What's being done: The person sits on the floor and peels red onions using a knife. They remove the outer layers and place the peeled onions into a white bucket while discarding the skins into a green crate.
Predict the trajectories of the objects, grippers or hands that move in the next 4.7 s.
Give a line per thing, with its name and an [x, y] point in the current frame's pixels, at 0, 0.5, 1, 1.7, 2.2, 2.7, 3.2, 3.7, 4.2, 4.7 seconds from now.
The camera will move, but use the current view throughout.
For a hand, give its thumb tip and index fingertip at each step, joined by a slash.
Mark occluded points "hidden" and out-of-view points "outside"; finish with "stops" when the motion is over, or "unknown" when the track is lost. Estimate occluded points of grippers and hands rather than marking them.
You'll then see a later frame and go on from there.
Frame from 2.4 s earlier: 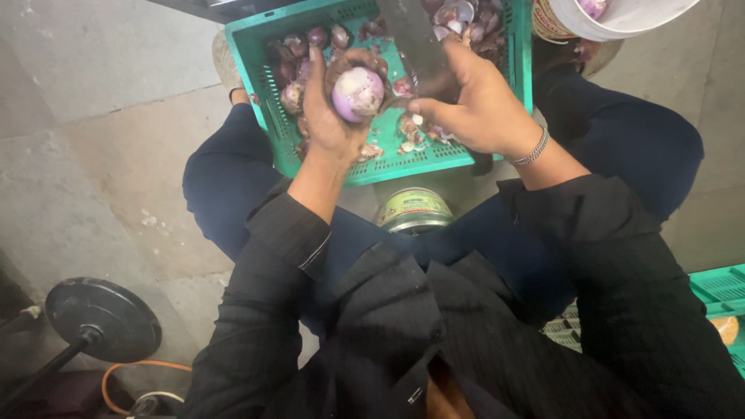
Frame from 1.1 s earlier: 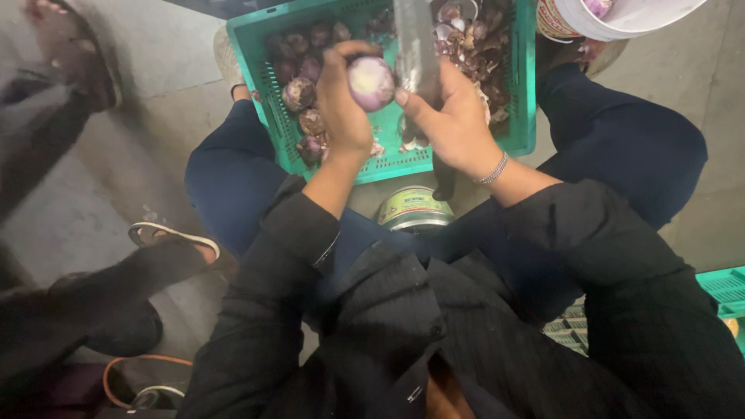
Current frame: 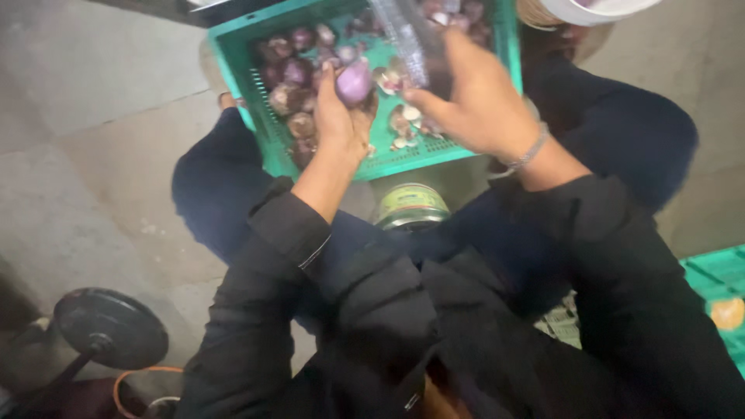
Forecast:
large knife with black handle: [413, 49] [428, 49] [404, 73] [404, 66] [328, 58] [393, 37] [402, 46] [403, 43] [380, 65] [392, 64]
large red onion: hidden hidden hidden hidden hidden [357, 94] [350, 77] [358, 73] [327, 49] [367, 84]
left hand: [326, 66]/[350, 63] [428, 4]/outside [385, 64]/[380, 62] [338, 133]/[338, 114] [345, 127]/[338, 120] [358, 78]/[367, 75] [324, 35]/[363, 50] [325, 42]/[370, 51] [296, 18]/[335, 14] [339, 49]/[372, 52]
right hand: [408, 94]/[433, 35] [435, 106]/[434, 54] [404, 107]/[405, 57] [419, 91]/[425, 69] [403, 109]/[414, 87] [416, 80]/[422, 65] [407, 100]/[394, 51] [372, 88]/[392, 42] [382, 87]/[374, 88] [388, 78]/[379, 84]

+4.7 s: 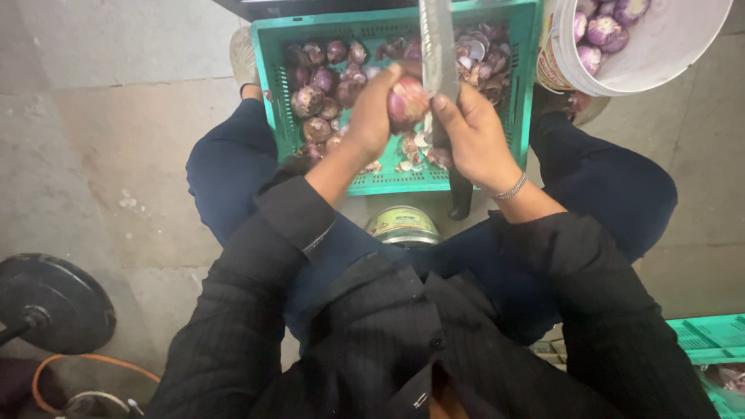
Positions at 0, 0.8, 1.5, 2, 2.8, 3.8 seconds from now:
large knife with black handle: [442, 87] [405, 97] [453, 94] [459, 63] [429, 97] [432, 97]
large red onion: [406, 101] [375, 56] [419, 62] [386, 56] [382, 80] [398, 86]
left hand: [389, 64]/[417, 74] [341, 41]/[374, 32] [418, 81]/[391, 25] [356, 41]/[383, 20] [354, 40]/[394, 46] [370, 49]/[394, 53]
right hand: [437, 98]/[425, 102] [405, 126]/[393, 127] [455, 78]/[434, 77] [482, 80]/[455, 103] [426, 117]/[415, 115] [426, 105]/[419, 114]

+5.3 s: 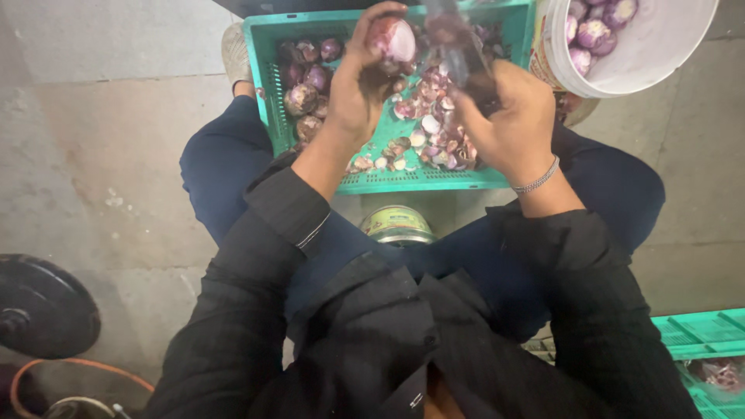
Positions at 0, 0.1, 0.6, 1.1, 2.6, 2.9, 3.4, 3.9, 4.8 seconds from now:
large knife with black handle: [466, 61] [476, 58] [450, 55] [440, 57] [521, 60] [515, 62] [487, 74] [489, 71] [504, 65]
large red onion: [390, 44] [389, 41] [391, 62] [377, 57] [410, 79] [412, 71] [427, 72] [426, 77] [410, 80]
left hand: [378, 52]/[391, 11] [383, 73]/[394, 9] [374, 43]/[406, 34] [393, 46]/[400, 21] [402, 84]/[418, 49] [393, 69]/[417, 40] [433, 100]/[428, 40] [433, 109]/[422, 48] [419, 81]/[427, 44]
right hand: [454, 93]/[476, 82] [449, 96]/[483, 78] [456, 90]/[476, 82] [455, 90]/[465, 75] [483, 80]/[507, 58] [475, 85]/[507, 62] [447, 90]/[470, 59] [449, 103]/[478, 57] [465, 84]/[492, 61]

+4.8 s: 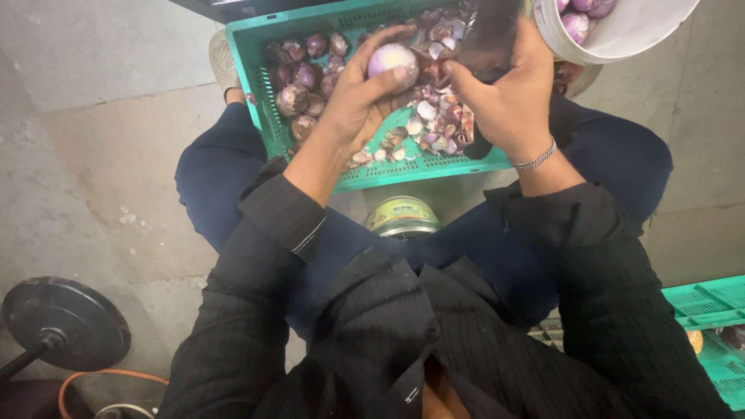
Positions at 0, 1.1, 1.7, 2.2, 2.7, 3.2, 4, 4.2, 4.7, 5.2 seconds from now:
large knife with black handle: [489, 41] [373, 74] [368, 113] [370, 110] [359, 78] [349, 113] [362, 79] [343, 124] stops
large red onion: [392, 68] [374, 107] [376, 106] [374, 102] [373, 92] [370, 87] [375, 94] [370, 86] stops
left hand: [401, 68]/[408, 27] [314, 39]/[390, 83] [318, 39]/[390, 88] [314, 39]/[382, 82] [317, 36]/[376, 69] [317, 38]/[369, 59] [308, 41]/[377, 72] [299, 35]/[369, 66] [294, 34]/[364, 65] [302, 29]/[366, 67]
right hand: [450, 66]/[477, 38] [401, 134]/[421, 95] [393, 140]/[424, 105] [393, 136]/[426, 102] [382, 124]/[411, 93] [380, 122]/[403, 108] [387, 127]/[420, 95] [391, 128]/[408, 108] [387, 129]/[406, 108] [385, 132]/[406, 108]

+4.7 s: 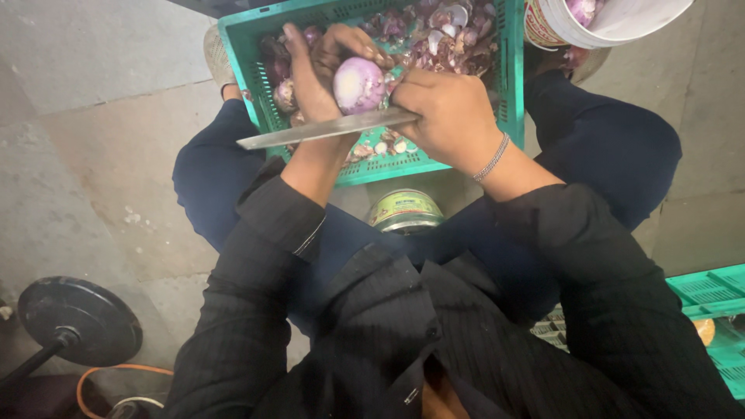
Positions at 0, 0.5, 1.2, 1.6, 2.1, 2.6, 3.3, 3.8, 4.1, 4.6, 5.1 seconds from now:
large knife with black handle: [343, 126] [343, 120] [355, 67] [350, 80] [364, 61] [386, 43] [343, 96] [376, 59] [359, 70] [350, 90] [344, 111]
large red onion: [359, 86] [363, 86] [366, 82] [368, 87] [373, 76] [374, 66] [372, 64] [368, 83] [370, 84] [364, 77] [364, 77]
left hand: [283, 30]/[356, 59] [291, 25]/[360, 61] [288, 46]/[356, 50] [287, 40]/[363, 59] [312, 28]/[367, 36] [330, 44]/[366, 40] [341, 62]/[358, 44] [304, 40]/[369, 48] [321, 76]/[372, 56] [313, 76]/[360, 53] [299, 61]/[356, 52]
right hand: [384, 125]/[402, 103] [381, 128]/[402, 103] [378, 122]/[410, 88] [385, 125]/[419, 90] [380, 118]/[412, 84] [384, 105]/[421, 87] [387, 104]/[405, 96] [387, 106]/[411, 94] [383, 121]/[408, 90] [377, 113]/[403, 99] [384, 115]/[402, 108]

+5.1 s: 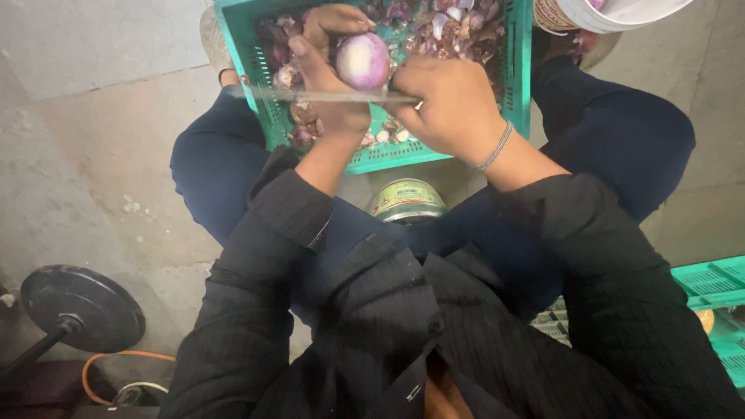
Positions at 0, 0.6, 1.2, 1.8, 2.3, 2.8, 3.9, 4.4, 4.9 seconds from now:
large knife with black handle: [343, 98] [348, 80] [354, 98] [429, 43] [366, 15] [450, 26] [405, 113] [450, 30] [415, 77]
large red onion: [363, 62] [366, 65] [364, 62] [350, 46] hidden hidden hidden hidden hidden
left hand: [295, 45]/[356, 35] [289, 27]/[358, 35] [291, 25]/[355, 32] [297, 24]/[360, 21] [395, 51]/[421, 48] [427, 75]/[416, 62] [344, 50]/[344, 46] outside/[383, 16] [346, 7]/[382, 22]
right hand: [384, 102]/[404, 95] [377, 99]/[410, 93] [382, 112]/[400, 107] [420, 80]/[438, 61] [424, 80]/[446, 50] [459, 98]/[469, 49] [449, 144]/[447, 121] [467, 83]/[488, 59] [414, 104]/[414, 73]

